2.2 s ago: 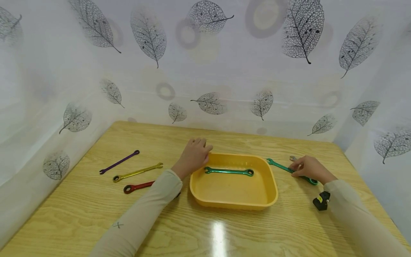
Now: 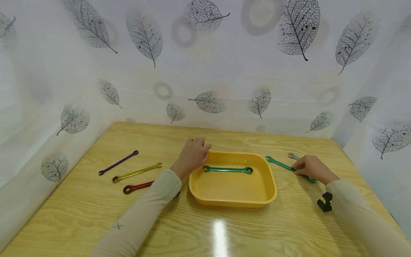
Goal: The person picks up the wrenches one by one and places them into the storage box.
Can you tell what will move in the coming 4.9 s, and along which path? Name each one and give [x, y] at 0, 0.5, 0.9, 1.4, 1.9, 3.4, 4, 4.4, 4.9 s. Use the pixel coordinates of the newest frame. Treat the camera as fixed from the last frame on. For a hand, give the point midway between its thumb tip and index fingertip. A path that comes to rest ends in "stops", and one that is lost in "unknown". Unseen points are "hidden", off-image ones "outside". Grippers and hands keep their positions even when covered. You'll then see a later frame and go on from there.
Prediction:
green ratchet wrench: [291, 169] [291, 167] [291, 166] [292, 166] [292, 162] [270, 149] [246, 159] [235, 165] [227, 169]
right hand: [294, 172] [295, 171] [296, 169] [298, 170] [298, 165] [278, 153] [256, 161] [244, 167] [231, 170]

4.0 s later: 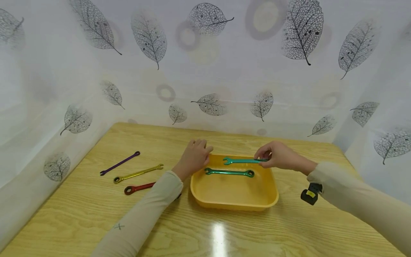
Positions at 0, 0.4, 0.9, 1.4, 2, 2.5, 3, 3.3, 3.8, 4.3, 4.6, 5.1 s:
green ratchet wrench: [248, 161] [237, 168] [229, 171] [225, 173] [223, 174] [223, 176] stops
right hand: [258, 164] [246, 169] [233, 173] [229, 175] [228, 176] [227, 177] stops

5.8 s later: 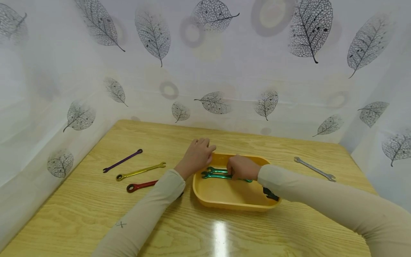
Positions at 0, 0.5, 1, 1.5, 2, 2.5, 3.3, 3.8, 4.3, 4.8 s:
right hand: [230, 179] [229, 174] [235, 169] [249, 162] [280, 149] [305, 149] [318, 157] [320, 162] [315, 166] [312, 169]

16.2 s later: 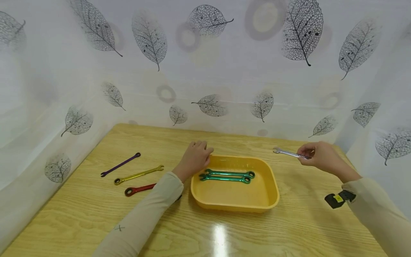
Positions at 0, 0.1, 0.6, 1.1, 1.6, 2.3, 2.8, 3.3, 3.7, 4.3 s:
silver open-ended wrench: [295, 155] [290, 155] [266, 157] [246, 164] [230, 174] [226, 177] [227, 178] [227, 181] stops
right hand: [299, 159] [294, 160] [273, 160] [250, 167] [233, 176] [227, 178] [227, 179] [228, 181] stops

